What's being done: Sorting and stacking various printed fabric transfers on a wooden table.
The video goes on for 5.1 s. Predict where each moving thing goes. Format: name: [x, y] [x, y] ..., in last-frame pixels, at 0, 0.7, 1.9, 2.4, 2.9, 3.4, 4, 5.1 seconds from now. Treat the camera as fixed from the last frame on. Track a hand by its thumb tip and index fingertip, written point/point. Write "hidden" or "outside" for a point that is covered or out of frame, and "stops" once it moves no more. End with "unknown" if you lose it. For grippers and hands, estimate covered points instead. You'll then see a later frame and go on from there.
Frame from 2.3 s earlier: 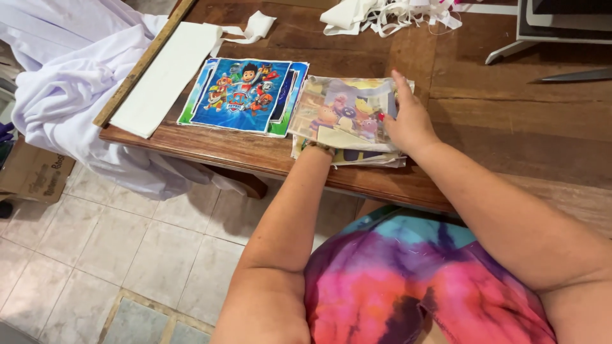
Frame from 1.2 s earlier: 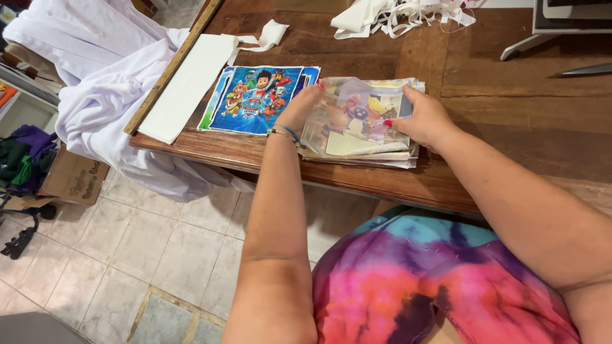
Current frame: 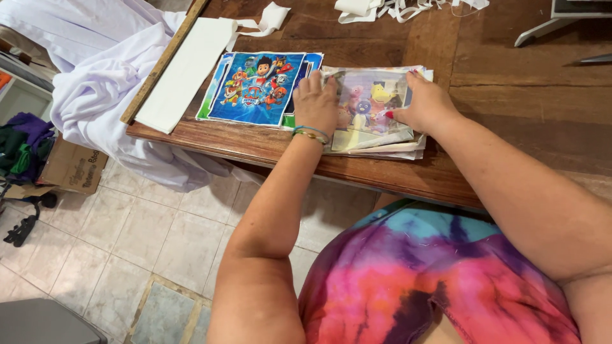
left hand: [337, 105]/[334, 83] [384, 103]/[362, 79] [390, 110]/[361, 79] [392, 109]/[361, 79] stops
right hand: [393, 117]/[412, 75] [390, 129]/[409, 82] [410, 163]/[391, 164] [388, 155]/[383, 147] [427, 136]/[413, 132] [420, 163]/[403, 162] [389, 157]/[396, 119] [401, 168]/[391, 166]

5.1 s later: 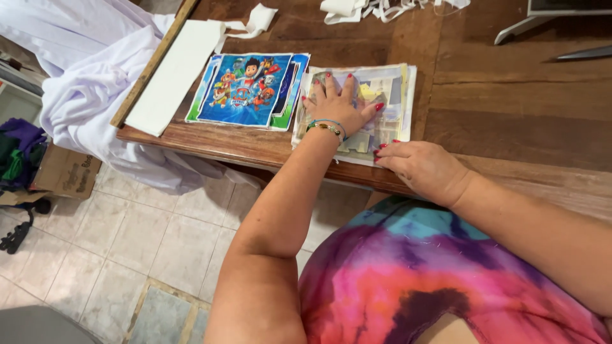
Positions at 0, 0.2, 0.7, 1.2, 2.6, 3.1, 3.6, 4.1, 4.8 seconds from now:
left hand: [379, 104]/[350, 78] [380, 97]/[351, 76] [381, 86]/[349, 72] [358, 91]/[351, 75] [376, 88]/[348, 75] stops
right hand: [390, 166]/[380, 165] [390, 167]/[382, 166] [390, 170]/[381, 164] [364, 91]/[358, 85] [384, 167]/[382, 100] [386, 168]/[385, 98] [384, 167]/[384, 99] [384, 167]/[384, 99] [391, 165]/[387, 97]

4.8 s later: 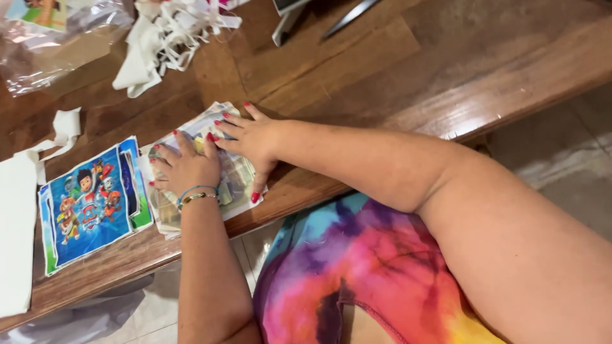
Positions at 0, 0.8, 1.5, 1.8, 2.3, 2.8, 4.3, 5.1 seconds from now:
right hand: [253, 204]/[217, 143] [256, 205]/[217, 142] [256, 206]/[217, 143] [256, 206]/[217, 142] [256, 205]/[217, 143] [254, 205]/[217, 142] [260, 203]/[217, 148] [235, 184]/[203, 139]

